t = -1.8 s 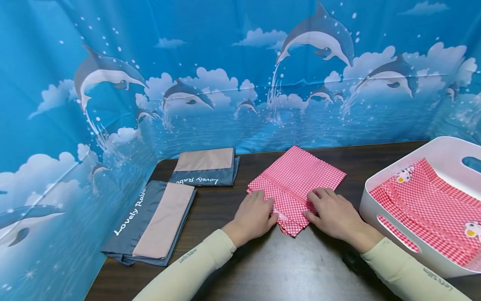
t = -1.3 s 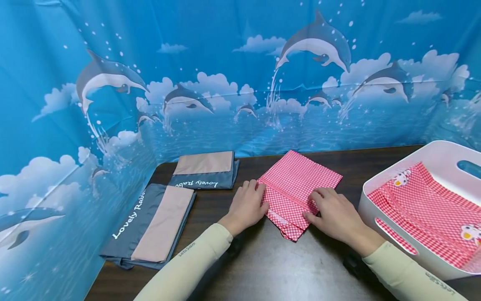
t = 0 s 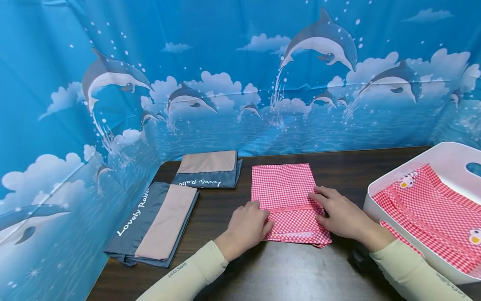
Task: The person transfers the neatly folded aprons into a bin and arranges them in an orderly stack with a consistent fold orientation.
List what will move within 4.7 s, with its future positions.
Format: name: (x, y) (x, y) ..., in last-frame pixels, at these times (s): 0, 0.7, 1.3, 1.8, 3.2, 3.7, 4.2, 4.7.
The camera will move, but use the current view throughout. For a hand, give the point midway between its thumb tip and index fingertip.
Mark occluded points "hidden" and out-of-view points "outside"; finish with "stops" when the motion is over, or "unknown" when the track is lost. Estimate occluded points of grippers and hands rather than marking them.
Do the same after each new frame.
folded red gingham apron: (286, 201) (287, 206) (291, 222) stops
left hand: (263, 222) (263, 219) (263, 231) (251, 227) (253, 220) (257, 223) (260, 228) (261, 228)
right hand: (305, 207) (301, 220) (309, 234) (321, 229) (309, 219) (307, 220) (309, 229) (310, 231)

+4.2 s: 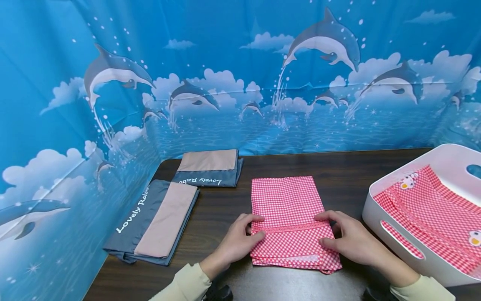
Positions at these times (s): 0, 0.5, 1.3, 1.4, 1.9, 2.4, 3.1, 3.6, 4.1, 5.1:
folded red gingham apron: (290, 220) (290, 220) (289, 220) (290, 220) (290, 220) (289, 220) (285, 214) (285, 206) (286, 201) (287, 192)
left hand: (260, 227) (261, 227) (261, 227) (261, 227) (259, 226) (256, 226) (251, 220) (249, 211) (248, 204) (247, 192)
right hand: (310, 229) (310, 230) (310, 230) (310, 230) (311, 230) (311, 229) (308, 223) (309, 215) (310, 211) (313, 202)

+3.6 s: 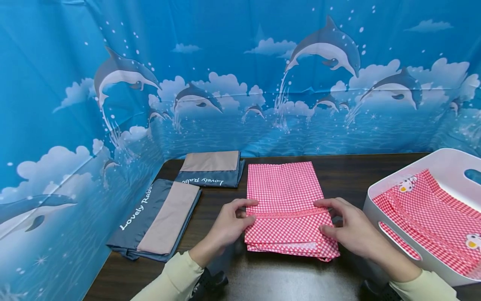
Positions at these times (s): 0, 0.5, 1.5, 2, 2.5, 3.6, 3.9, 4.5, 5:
folded red gingham apron: (286, 207) (287, 202) (288, 192) (289, 190) (294, 191) (319, 190) (326, 189) (344, 187) (360, 189)
left hand: (251, 211) (249, 203) (248, 192) (249, 190) (253, 188) (278, 181) (283, 179) (296, 174) (309, 170)
right hand: (309, 215) (310, 211) (313, 202) (315, 200) (320, 202) (344, 204) (351, 204) (367, 207) (385, 209)

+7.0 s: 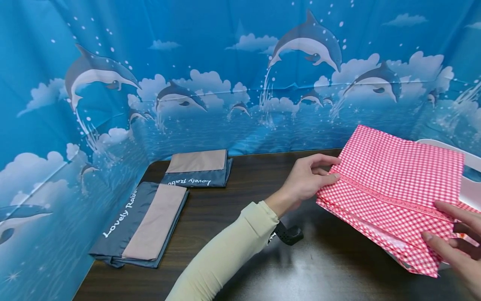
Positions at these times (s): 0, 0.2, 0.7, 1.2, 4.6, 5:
folded red gingham apron: (398, 192) (402, 195) (414, 195) (432, 197) (443, 200) (443, 200)
left hand: (335, 170) (337, 171) (343, 174) (358, 170) (377, 166) (376, 166)
right hand: (428, 212) (430, 212) (442, 213) (460, 220) (474, 220) (475, 221)

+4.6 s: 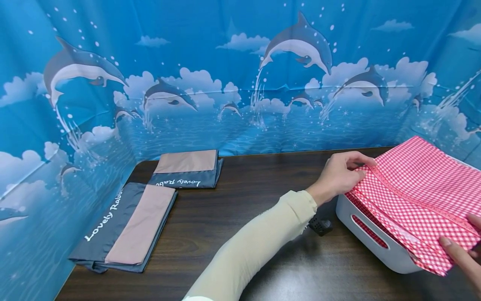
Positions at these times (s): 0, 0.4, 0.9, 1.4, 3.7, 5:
folded red gingham apron: (427, 201) (427, 201) (428, 201) (428, 201) (400, 203) (400, 203)
left hand: (365, 168) (364, 168) (364, 168) (364, 168) (281, 172) (216, 185)

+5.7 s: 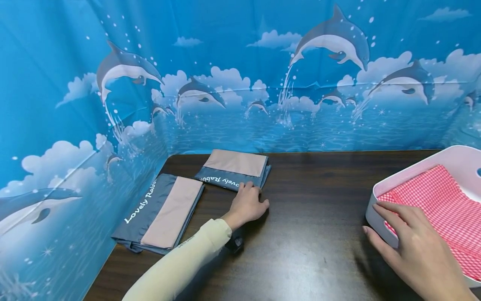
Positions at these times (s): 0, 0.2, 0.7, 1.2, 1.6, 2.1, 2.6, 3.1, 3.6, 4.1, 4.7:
folded blue and beige apron: (234, 171) (239, 174) (254, 181) (255, 184) (255, 184) (263, 191) (271, 201) (270, 204) (277, 206) (284, 209) (286, 210)
left hand: (258, 199) (261, 204) (269, 219) (249, 194) (247, 196) (252, 205) (257, 215) (259, 218) (262, 220) (264, 216) (262, 215)
right hand: (361, 217) (364, 218) (364, 218) (364, 219) (363, 218) (355, 218) (315, 221) (297, 227) (302, 240) stops

